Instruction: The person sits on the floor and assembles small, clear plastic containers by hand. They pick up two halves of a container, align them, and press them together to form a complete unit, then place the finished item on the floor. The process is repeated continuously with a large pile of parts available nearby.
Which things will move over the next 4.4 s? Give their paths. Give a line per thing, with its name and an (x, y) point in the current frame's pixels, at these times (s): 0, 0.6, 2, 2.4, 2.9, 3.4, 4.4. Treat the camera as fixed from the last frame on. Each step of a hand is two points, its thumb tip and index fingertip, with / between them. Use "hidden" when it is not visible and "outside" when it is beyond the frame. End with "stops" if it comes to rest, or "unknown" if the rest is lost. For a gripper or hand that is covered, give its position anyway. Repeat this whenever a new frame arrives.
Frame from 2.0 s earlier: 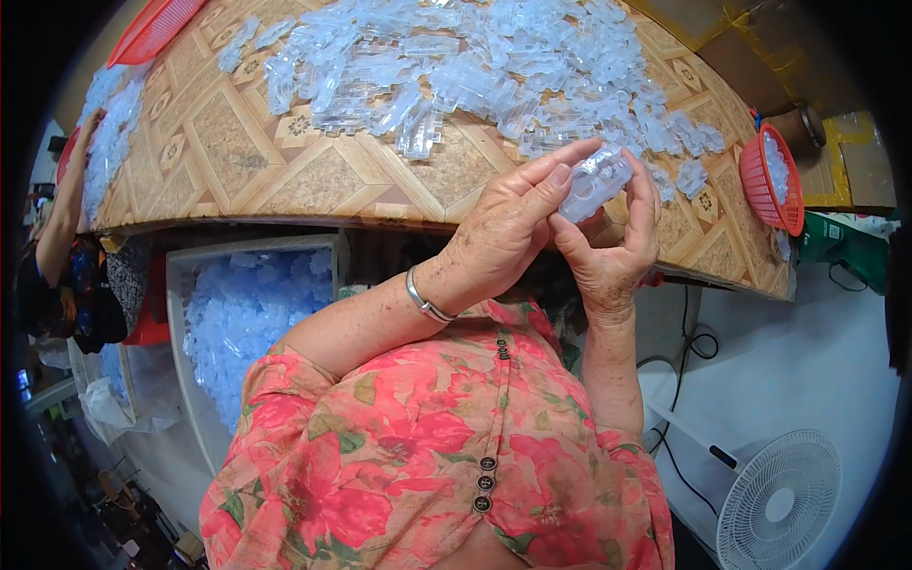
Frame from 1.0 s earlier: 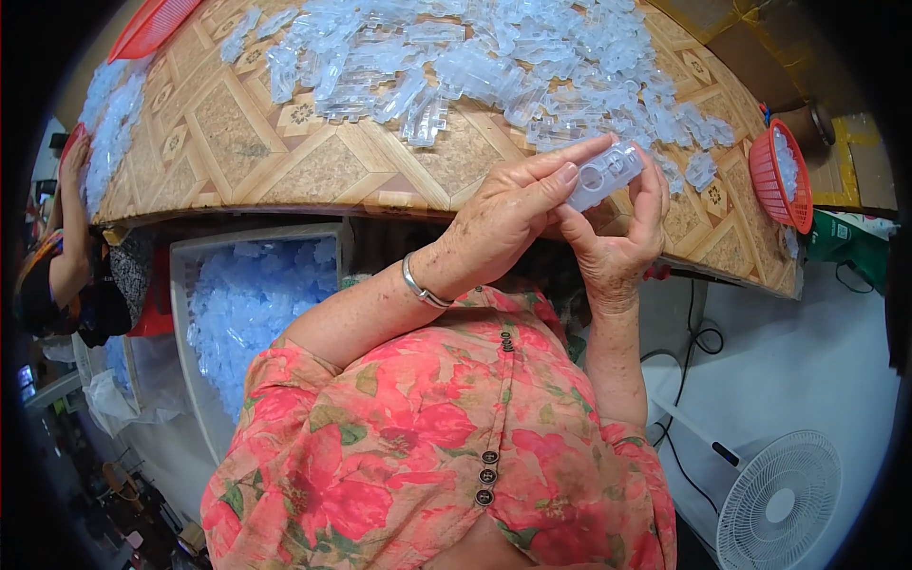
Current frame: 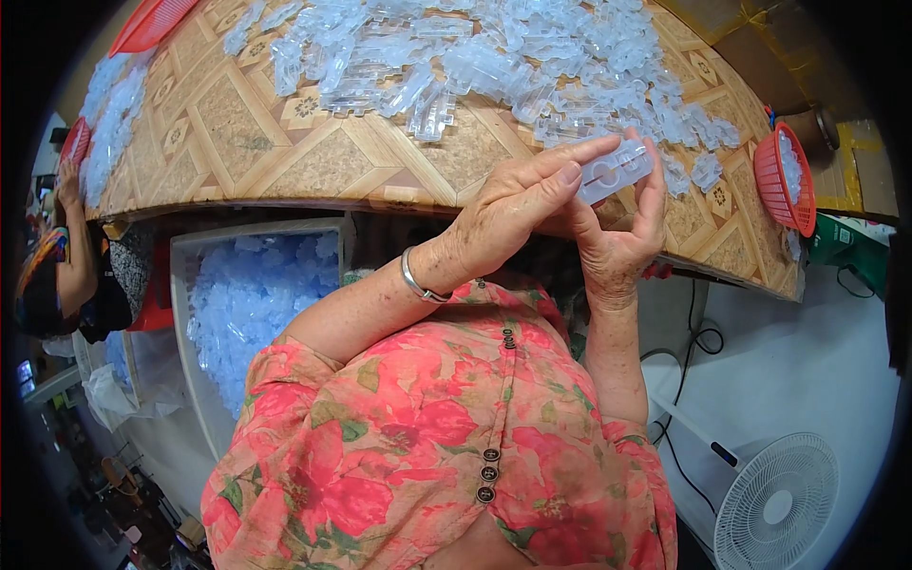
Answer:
clear plastic container: (614, 171) (604, 167) (561, 178) stops
small round plastic cap: hidden hidden hidden hidden hidden (662, 102) (582, 161)
left hand: (576, 171)/(600, 146) (586, 191)/(608, 137) (548, 190)/(573, 152) (536, 183)/(557, 151) (543, 180)/(558, 145) (542, 181)/(556, 146) (550, 187)/(555, 149)
right hand: (554, 195)/(635, 142) (547, 189)/(639, 138) (566, 198)/(587, 156) (556, 192)/(574, 160) (649, 90)/(654, 87) (661, 104)/(661, 100) (579, 175)/(585, 151)

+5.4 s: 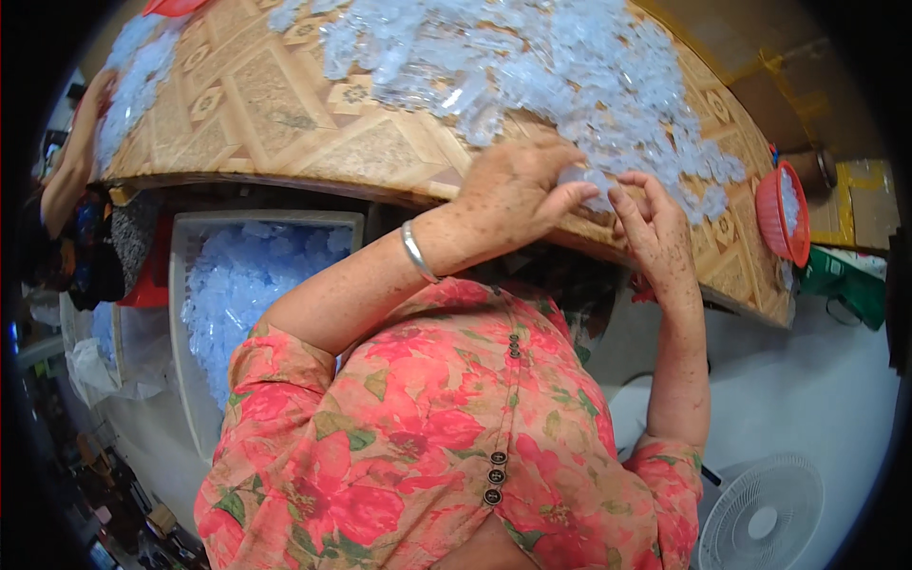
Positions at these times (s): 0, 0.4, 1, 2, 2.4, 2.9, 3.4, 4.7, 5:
clear plastic container half: hidden hidden hidden hidden hidden (449, 98) (579, 191) (582, 172) (588, 172)
left hand: (582, 190)/(580, 159) (586, 183)/(594, 180) (593, 186)/(595, 184) (324, 239)/(317, 223) (443, 107)/(441, 77) (459, 107)/(450, 95) (563, 215)/(583, 187) (560, 180)/(574, 153) (563, 175)/(562, 158)
right hand: (611, 189)/(619, 184) (598, 179)/(589, 186) (600, 178)/(603, 190) (605, 203)/(596, 187) (600, 206)/(595, 189) (601, 204)/(598, 188) (595, 200)/(596, 182) (671, 214)/(691, 202) (673, 220)/(699, 220)

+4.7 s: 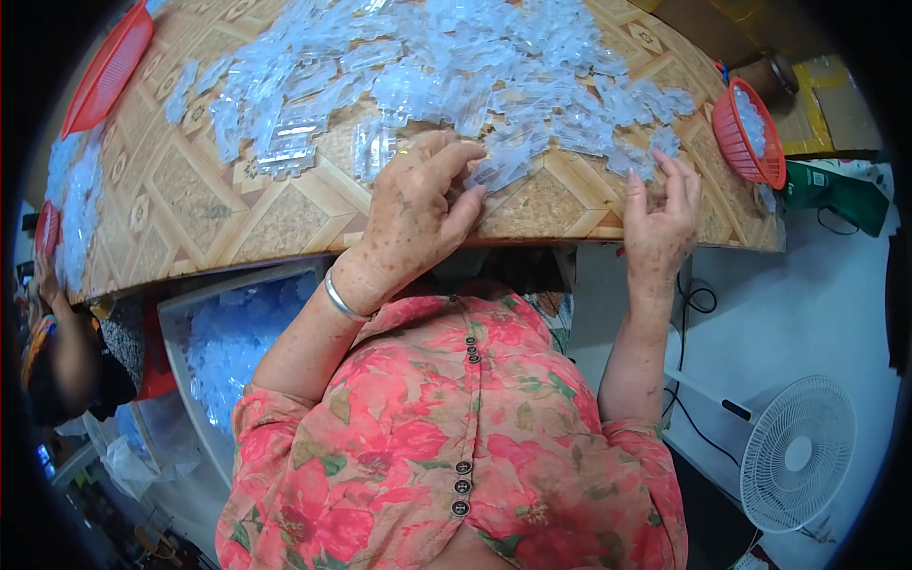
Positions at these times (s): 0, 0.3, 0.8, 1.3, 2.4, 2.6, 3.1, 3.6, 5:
clear plastic container half: (496, 168) (502, 166) (515, 155) (525, 167) (529, 182) (528, 185) (525, 186) (520, 184) (516, 189)
clear plastic container half with hole: (630, 160) (627, 160) (623, 171) (540, 160) (542, 184) (535, 185) (532, 185) (527, 183) (521, 186)
left hand: (475, 185)/(480, 151) (476, 179)/(469, 162) (502, 158)/(501, 147) (509, 171)/(513, 165) (519, 196)/(533, 140) (517, 197)/(532, 141) (516, 200)/(530, 140) (528, 222)/(527, 136) (510, 209)/(512, 164)
right hand: (616, 177)/(636, 157) (623, 179)/(653, 171) (603, 185)/(646, 185) (524, 207)/(546, 191) (518, 227)/(559, 143) (515, 229)/(553, 143) (515, 226)/(551, 141) (506, 218)/(553, 145) (587, 19)/(596, 25)

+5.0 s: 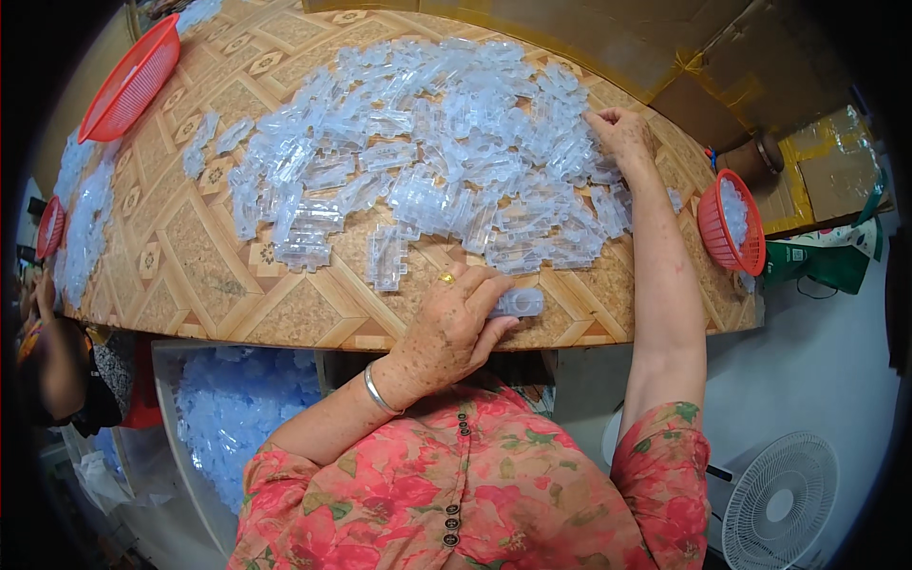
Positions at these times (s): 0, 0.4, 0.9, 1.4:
small round plastic cap: (590, 118) (616, 133) (586, 290) (553, 294)
right hand: (589, 118)/(597, 121) (610, 143)/(615, 134) (593, 300)/(593, 278) (558, 305)/(561, 282)

